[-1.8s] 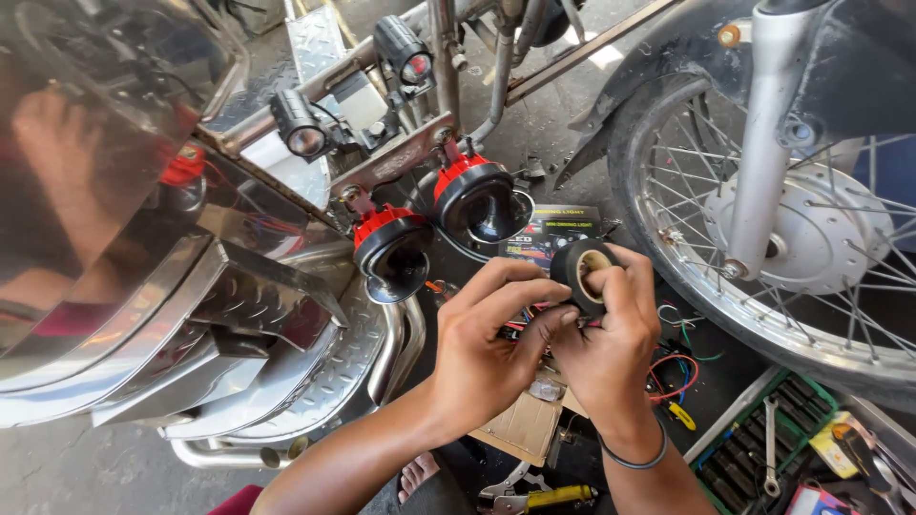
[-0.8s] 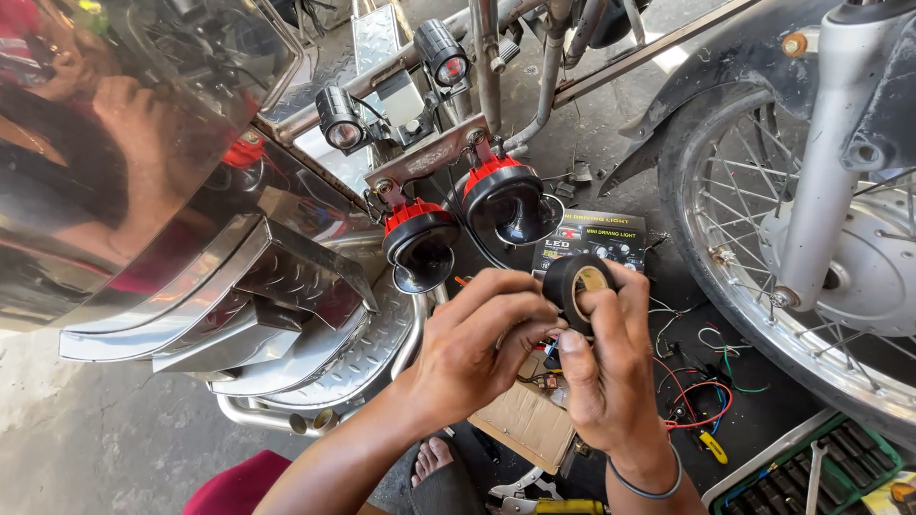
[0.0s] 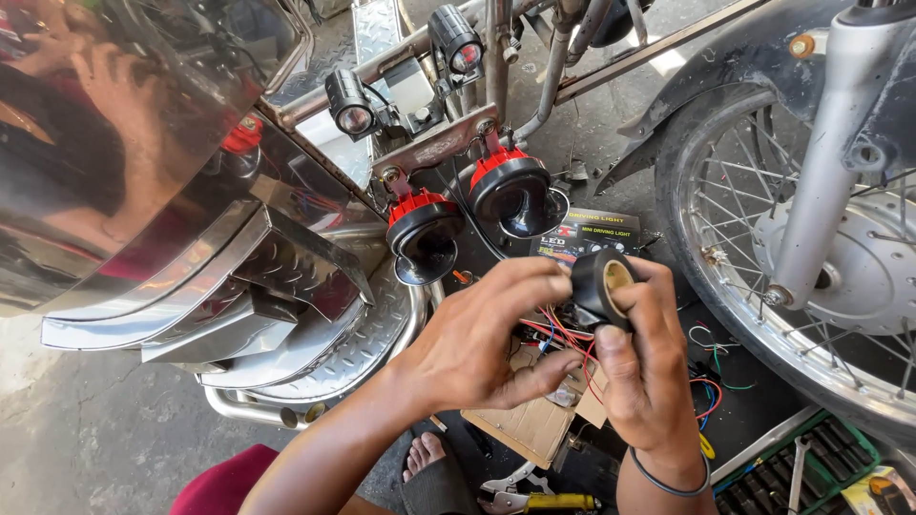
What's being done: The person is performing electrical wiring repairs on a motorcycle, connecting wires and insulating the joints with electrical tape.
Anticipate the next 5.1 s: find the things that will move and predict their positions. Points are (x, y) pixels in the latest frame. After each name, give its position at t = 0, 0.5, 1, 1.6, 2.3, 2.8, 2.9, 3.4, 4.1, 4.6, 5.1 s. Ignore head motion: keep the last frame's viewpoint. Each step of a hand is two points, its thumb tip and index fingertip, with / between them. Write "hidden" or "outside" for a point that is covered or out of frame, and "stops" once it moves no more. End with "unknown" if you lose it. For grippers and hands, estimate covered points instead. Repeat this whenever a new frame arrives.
roll of black electrical tape: (604, 289) (599, 296) (600, 285) (495, 328) (577, 399) (521, 438) (535, 429) (563, 409) (425, 446) (315, 385) (334, 442)
red wiring harness: (570, 329) (573, 342) (573, 329) (577, 292) (563, 273) (486, 348) (497, 346) (575, 253) (606, 234) (574, 184) (560, 228)
left hand: (572, 354)/(569, 296) (562, 318)/(574, 311) (578, 329)/(584, 287) (494, 309)/(487, 311) (550, 386)/(548, 376) (510, 427)/(503, 426) (522, 425)/(513, 425) (545, 389)/(554, 391) (430, 437)/(423, 428) (290, 387)/(302, 383) (313, 439)/(314, 448)
right hand: (609, 331)/(597, 318) (607, 332)/(595, 319) (606, 328)/(579, 298) (570, 307)/(599, 255) (578, 280)/(567, 284) (509, 357)/(489, 358) (509, 370)/(493, 352) (598, 261)/(593, 276) (643, 225)/(625, 238) (641, 170)/(631, 174) (604, 226)/(601, 231)

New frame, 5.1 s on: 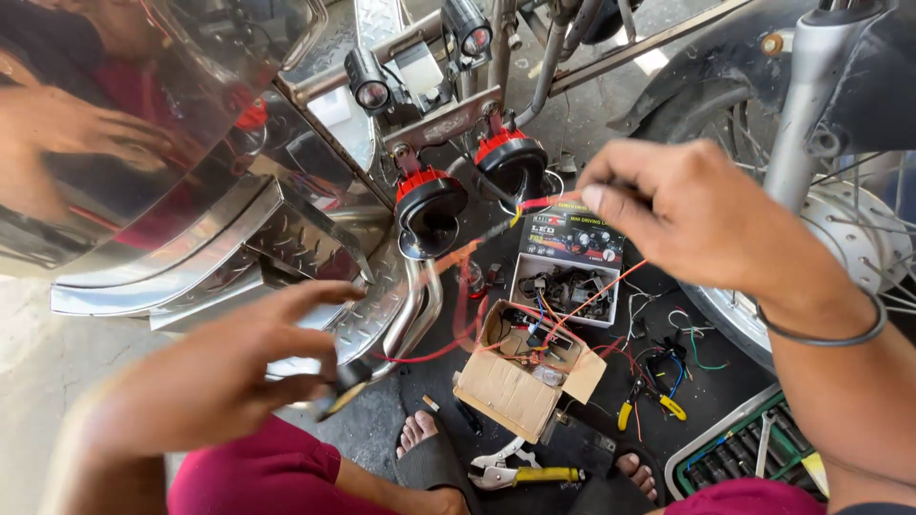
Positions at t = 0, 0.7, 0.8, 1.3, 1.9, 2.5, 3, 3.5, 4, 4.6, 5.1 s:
roll of black electrical tape: (345, 389) (598, 256) (594, 259) (587, 260) (574, 270) (566, 262) (554, 220) (542, 272) (555, 227) (524, 210) (561, 215)
red wiring harness: (551, 200) (607, 230) (604, 234) (592, 240) (579, 242) (575, 240) (555, 252) (582, 244) (551, 253) (551, 261) (554, 243)
left hand: (326, 385)/(327, 394) (580, 248)/(593, 245) (578, 249)/(588, 243) (577, 246)/(580, 239) (558, 248)/(567, 246) (568, 268)/(568, 240) (532, 247)/(529, 173) (546, 344)/(560, 229) (564, 275)/(549, 194) (544, 239)/(541, 185) (555, 286)/(539, 232)
right hand: (590, 198)/(587, 204) (629, 224)/(633, 257) (626, 228)/(633, 262) (612, 244)/(618, 267) (593, 251)/(596, 251) (591, 248)/(599, 242) (590, 257)/(594, 240) (595, 252)/(597, 237) (576, 261)/(579, 252) (563, 265)/(565, 259) (579, 253)/(585, 241)

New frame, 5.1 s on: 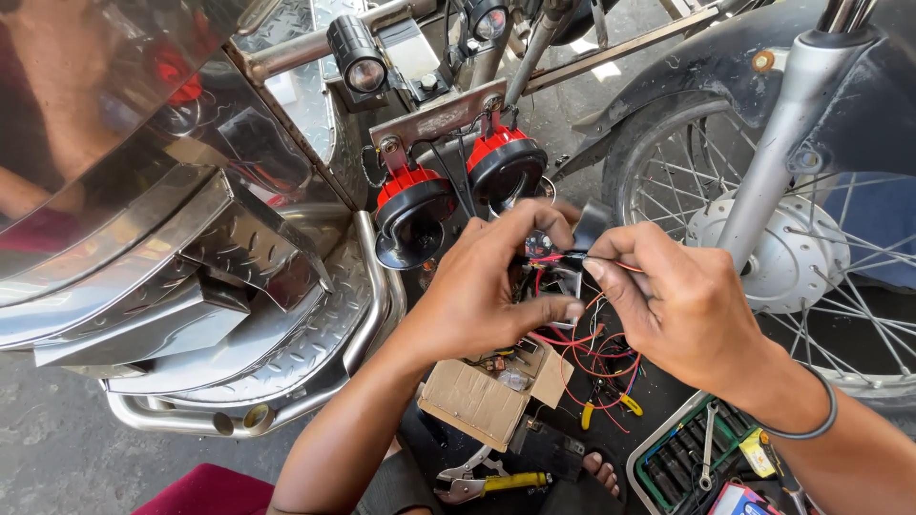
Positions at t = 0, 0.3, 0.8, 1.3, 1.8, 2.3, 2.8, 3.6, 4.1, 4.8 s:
roll of black electrical tape: (591, 229) (563, 232) (560, 237) (569, 257) (541, 235) (544, 287) (539, 237) (540, 240) (550, 317) (538, 252)
red wiring harness: (570, 256) (561, 267) (579, 274) (563, 267) (567, 274) (575, 260) (559, 283) (556, 283) (563, 262) (570, 281)
left hand: (584, 308)/(565, 247) (570, 285)/(564, 179) (579, 296)/(558, 203) (575, 301)/(562, 266) (538, 290)/(556, 186) (548, 285)/(560, 239) (555, 295)/(563, 198) (539, 293)/(552, 178) (534, 299)/(560, 278) (553, 312)/(550, 223)
right hand: (599, 268)/(605, 255) (588, 278)/(590, 270) (591, 279)/(591, 266) (589, 272)/(592, 259) (574, 288)/(582, 265) (581, 277)/(582, 263) (571, 287)/(574, 280) (572, 291)/(575, 285) (576, 280)/(581, 272) (572, 287)/(574, 275)

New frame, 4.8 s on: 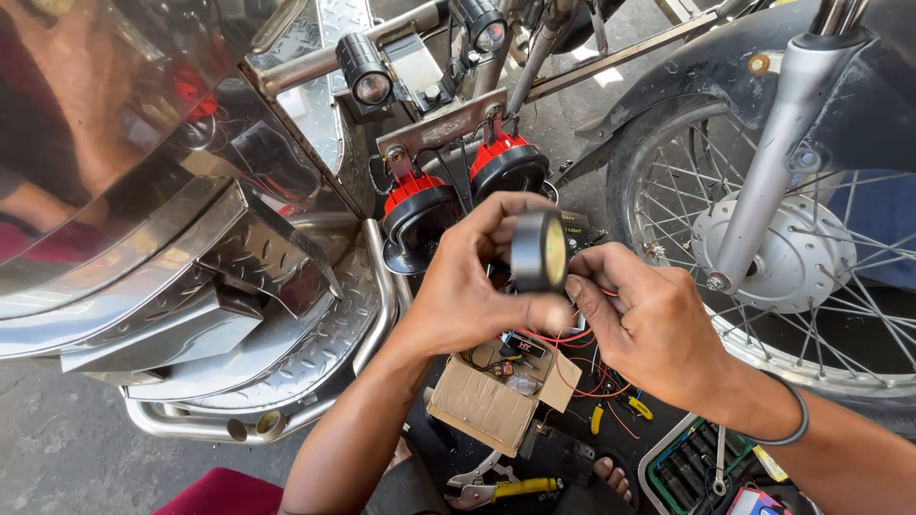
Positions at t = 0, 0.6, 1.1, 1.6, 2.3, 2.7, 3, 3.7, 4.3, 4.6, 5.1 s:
roll of black electrical tape: (540, 252) (539, 243) (551, 245) (538, 253) (554, 255) (555, 255) (558, 244) (552, 286) (559, 230) (566, 224) (555, 250)
red wiring harness: (572, 280) (566, 286) (551, 279) (565, 277) (551, 280) (546, 286) (550, 287) (549, 272) (560, 259) (549, 244) (537, 284)
left hand: (555, 309)/(551, 224) (564, 297)/(562, 199) (547, 301)/(554, 212) (543, 296)/(553, 231) (569, 307)/(531, 224) (544, 297)/(549, 213) (515, 293)/(565, 190) (563, 297)/(548, 265) (548, 264)/(552, 252) (543, 258)/(552, 268) (542, 273)/(539, 252)
right hand: (575, 286)/(577, 274) (569, 297)/(573, 282) (571, 289)/(573, 283) (570, 284)/(571, 275) (577, 290)/(578, 284) (569, 297)/(573, 291) (569, 296)/(571, 292) (575, 290)/(575, 281) (583, 255)/(566, 253) (568, 239)/(547, 252) (570, 273)/(563, 265)

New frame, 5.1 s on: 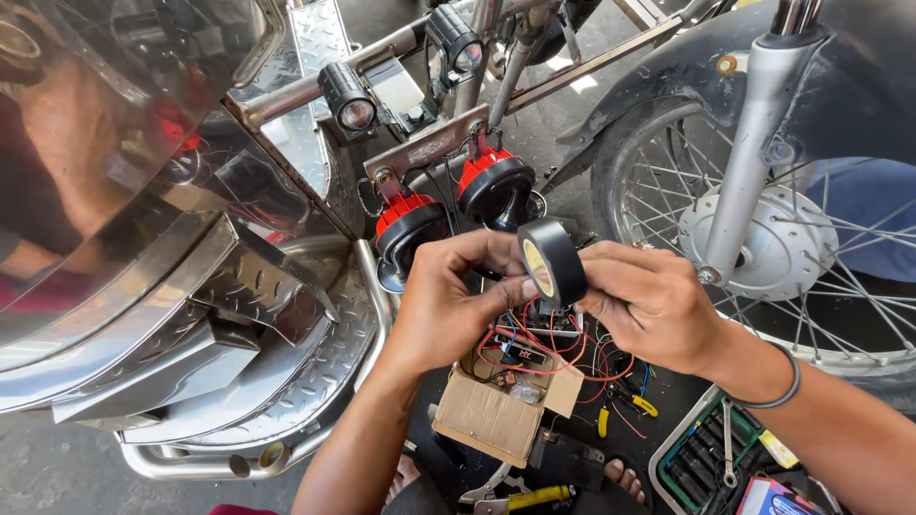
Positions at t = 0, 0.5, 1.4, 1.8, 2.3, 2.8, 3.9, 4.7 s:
roll of black electrical tape: (551, 262) (541, 264) (570, 222) (570, 316) (557, 253) (546, 287) (539, 301) (524, 255)
red wiring harness: (537, 296) (549, 287) (555, 274) (557, 266) (555, 284) (553, 269) (554, 288) (542, 293)
left hand: (541, 285)/(535, 264) (547, 299)/(551, 280) (542, 272)/(540, 253) (536, 277)/(550, 272) (543, 287)/(552, 280) (537, 269)/(547, 260) (540, 347)/(557, 308) (558, 302)/(537, 215)
right hand: (568, 283)/(561, 275) (574, 276)/(571, 283) (569, 262)/(559, 247) (580, 264)/(565, 266) (573, 282)/(568, 287) (579, 277)/(566, 269) (570, 289)/(567, 277) (552, 307)/(552, 293)

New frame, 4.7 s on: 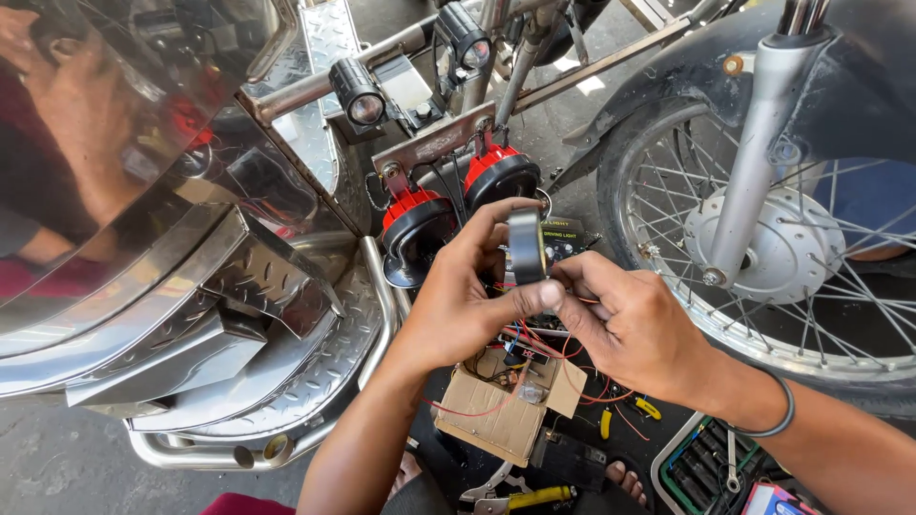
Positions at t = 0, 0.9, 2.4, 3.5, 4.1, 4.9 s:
roll of black electrical tape: (527, 246) (526, 257) (526, 255) hidden (715, 364) (645, 282)
red wiring harness: (544, 286) (532, 295) (528, 274) (548, 243) (567, 223) (552, 268)
left hand: (559, 293)/(540, 208) (520, 313)/(539, 211) (540, 292)/(530, 270) (550, 248)/(545, 240) (559, 233)/(555, 227) (541, 274)/(547, 246)
right hand: (554, 299)/(554, 286) (545, 305)/(553, 305) (550, 275)/(547, 279) (556, 264)/(523, 276) (684, 386)/(682, 344) (584, 293)/(628, 310)

